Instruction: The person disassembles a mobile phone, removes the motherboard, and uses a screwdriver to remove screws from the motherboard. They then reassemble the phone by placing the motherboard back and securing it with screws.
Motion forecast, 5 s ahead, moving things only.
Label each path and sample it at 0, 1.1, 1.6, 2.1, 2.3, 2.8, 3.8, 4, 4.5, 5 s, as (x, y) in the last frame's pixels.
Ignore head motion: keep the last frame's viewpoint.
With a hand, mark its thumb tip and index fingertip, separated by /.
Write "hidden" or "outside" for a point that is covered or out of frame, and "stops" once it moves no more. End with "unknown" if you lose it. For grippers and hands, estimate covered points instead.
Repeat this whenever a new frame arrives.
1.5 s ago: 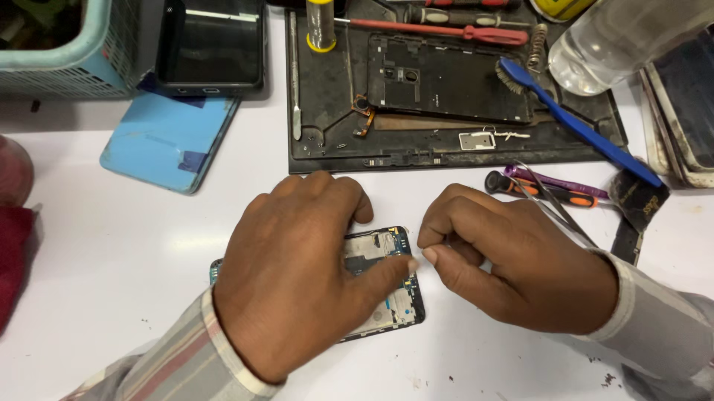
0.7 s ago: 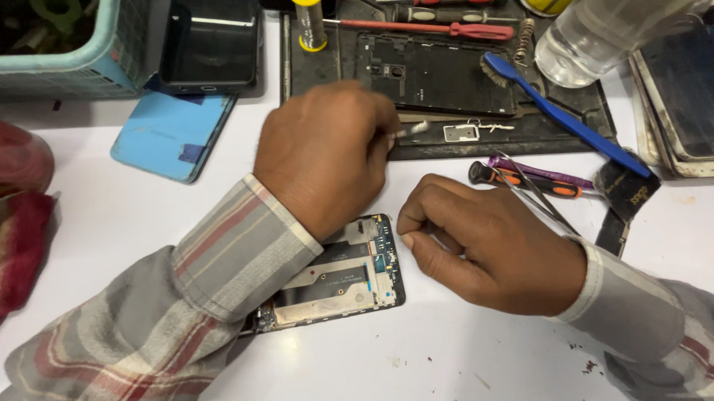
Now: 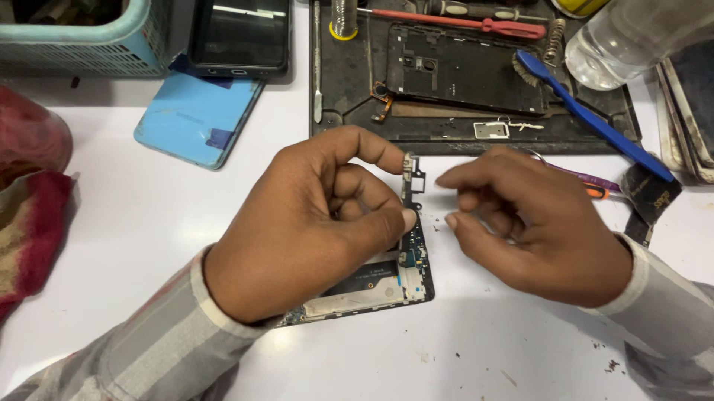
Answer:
narrow black plastic phone bracket: (409, 200) (433, 235) (440, 252) (449, 267) (445, 269) (431, 267) (429, 257) (428, 252) (388, 268) (340, 214)
left hand: (403, 222)/(400, 176) (436, 249)/(425, 168) (433, 256)/(422, 169) (397, 214)/(382, 137) (397, 225)/(383, 143) (380, 223)/(372, 152) (291, 152)/(250, 191) (346, 191)/(324, 195) (362, 284)/(350, 279) (324, 220)/(316, 222)
right hand: (460, 230)/(447, 188) (453, 313)/(443, 181) (451, 324)/(440, 189) (465, 336)/(440, 211) (468, 336)/(438, 213) (444, 336)/(427, 215) (437, 335)/(430, 200) (431, 330)/(431, 185) (400, 348)/(400, 198) (460, 204)/(459, 174)

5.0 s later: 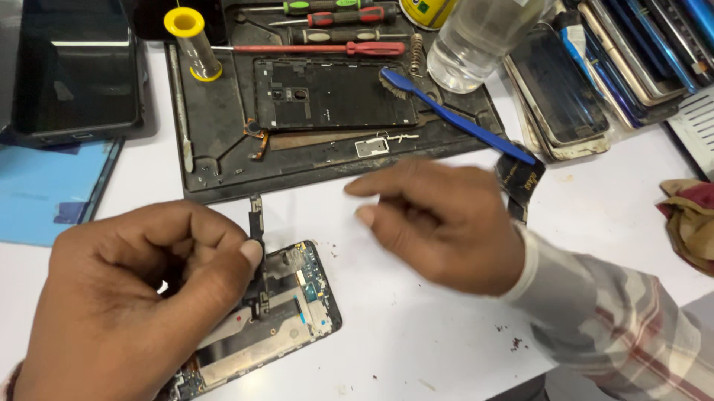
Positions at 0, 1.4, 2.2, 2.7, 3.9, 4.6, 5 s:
narrow black plastic phone bracket: (258, 254) (212, 247) hidden hidden hidden hidden hidden
flat black phone speaker module: (518, 211) (411, 245) (304, 244) (298, 286) (345, 288) (324, 295) (311, 323)
left hand: (240, 264)/(234, 268) (206, 202)/(200, 211) (325, 247)/(318, 249) (320, 254)/(301, 281) (301, 259)/(298, 231) (301, 286)/(304, 249) (278, 277)/(275, 245)
right hand: (370, 220)/(363, 191) (438, 277)/(446, 224) (349, 264)/(362, 210) (371, 327)/(320, 199) (396, 346)/(355, 230) (384, 353)/(345, 241) (364, 391)/(318, 269)

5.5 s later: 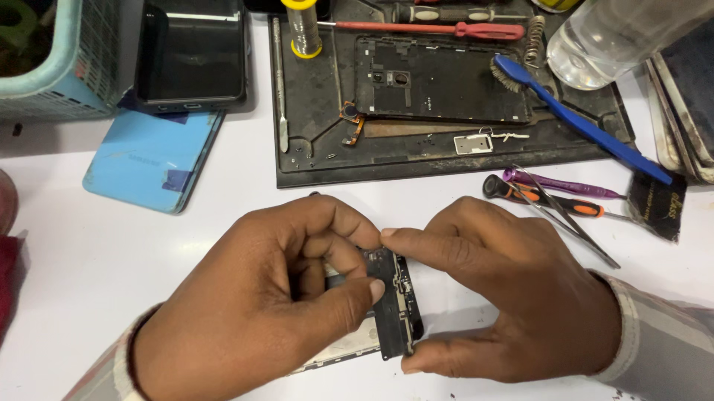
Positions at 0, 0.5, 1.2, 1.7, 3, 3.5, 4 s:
flat black phone speaker module: (390, 303) (394, 305) (408, 294) (341, 218) (316, 198) (295, 210) (295, 210)
left hand: (372, 298)/(378, 260) (382, 294)/(382, 270) (375, 270)/(370, 231) (334, 232)/(350, 199) (301, 205)/(308, 157) (342, 233)/(338, 193) (416, 281)/(413, 263)
right hand: (416, 377)/(392, 235) (423, 381)/(398, 240) (435, 358)/(412, 236) (501, 194)/(494, 154) (443, 254)/(450, 244) (442, 248)/(460, 246) (436, 260)/(444, 271)

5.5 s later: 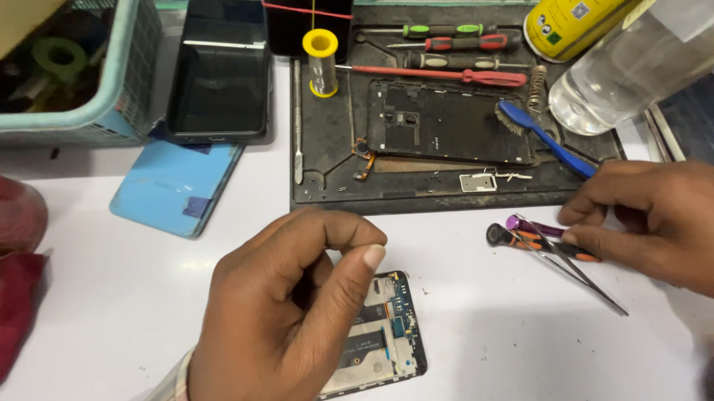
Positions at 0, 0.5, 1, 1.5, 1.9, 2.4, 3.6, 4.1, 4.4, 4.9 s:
purple precision screwdriver: (554, 233) (648, 164) (587, 255) (586, 257) (578, 256) (562, 211) (548, 290) (552, 301) (548, 301) (543, 308)
left hand: (370, 257)/(368, 255) (374, 243)/(384, 251) (412, 269)/(428, 277) (408, 274)/(427, 283) (406, 270)/(416, 281) (395, 267)/(409, 279) (333, 385)/(396, 337) (336, 357)/(404, 324) (337, 356)/(403, 323) (341, 355)/(403, 327)
right hand: (565, 242)/(570, 226) (615, 141)/(619, 124) (591, 248)/(597, 224) (603, 257)/(611, 217) (550, 247)/(562, 246) (559, 211)/(555, 201) (571, 277)/(574, 252) (521, 295)/(547, 260) (511, 301)/(539, 255) (493, 318)/(506, 279)

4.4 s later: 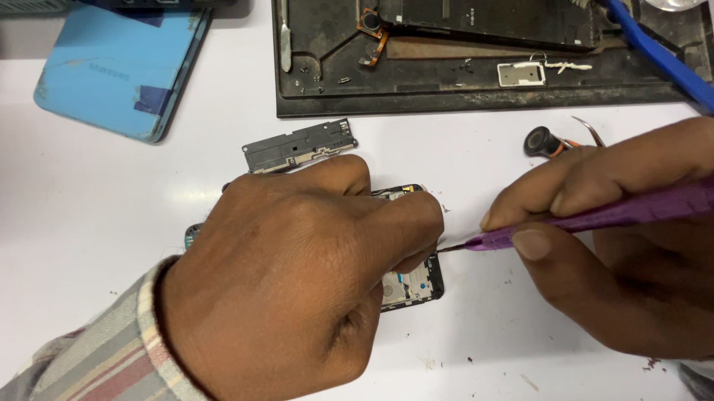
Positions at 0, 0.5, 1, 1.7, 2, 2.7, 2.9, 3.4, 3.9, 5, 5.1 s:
purple precision screwdriver: (591, 221) (589, 227) (527, 213) (533, 205) (522, 198) (522, 191) (527, 199) (532, 198) (520, 196) (572, 136) (528, 150)
left hand: (338, 279)/(410, 246) (342, 279)/(409, 250) (427, 274)/(427, 248) (458, 265)/(430, 245) (452, 257)/(419, 247) (449, 262)/(416, 253) (444, 262)/(432, 247) (398, 242)/(416, 237) (445, 255)/(412, 259) (366, 213)/(405, 164) (352, 193)/(377, 147)
right hand: (532, 223)/(577, 170) (512, 241)/(536, 197) (445, 250)/(500, 241) (430, 229)/(467, 174) (478, 234)/(494, 183) (476, 234)/(503, 191) (450, 239)/(486, 184) (469, 235)/(515, 192) (519, 223)/(524, 173) (585, 94)/(567, 81) (512, 119)/(511, 105)

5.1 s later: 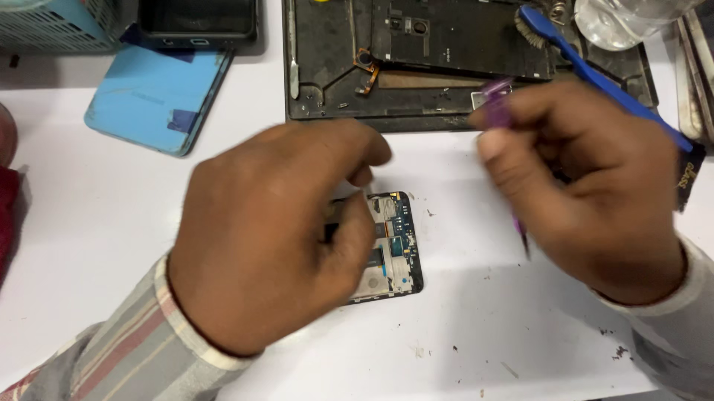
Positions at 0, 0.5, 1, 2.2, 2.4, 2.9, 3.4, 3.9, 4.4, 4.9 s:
flat black phone speaker module: (306, 157) (317, 156) (306, 147) (430, 201) (458, 169) (433, 254) (434, 254) (466, 180) (450, 183) (445, 184)
purple precision screwdriver: (508, 167) (469, 146) (479, 164) (494, 173) stops
left hand: (350, 201)/(372, 161) (306, 161)/(288, 125) (297, 161)/(288, 137) (419, 242)/(414, 202) (361, 184)/(352, 116) (352, 245)/(352, 193) (355, 239)/(358, 196) (382, 212)/(374, 193) (386, 202)/(362, 200) (380, 209)/(354, 207)
right hand: (489, 138)/(489, 128) (468, 171)/(477, 142) (464, 171)/(469, 135) (442, 274)/(459, 141) (465, 231)/(487, 110) (463, 313)/(445, 199) (462, 312)/(443, 202) (482, 236)/(488, 135) (460, 243)/(470, 133) (459, 244)/(472, 130)

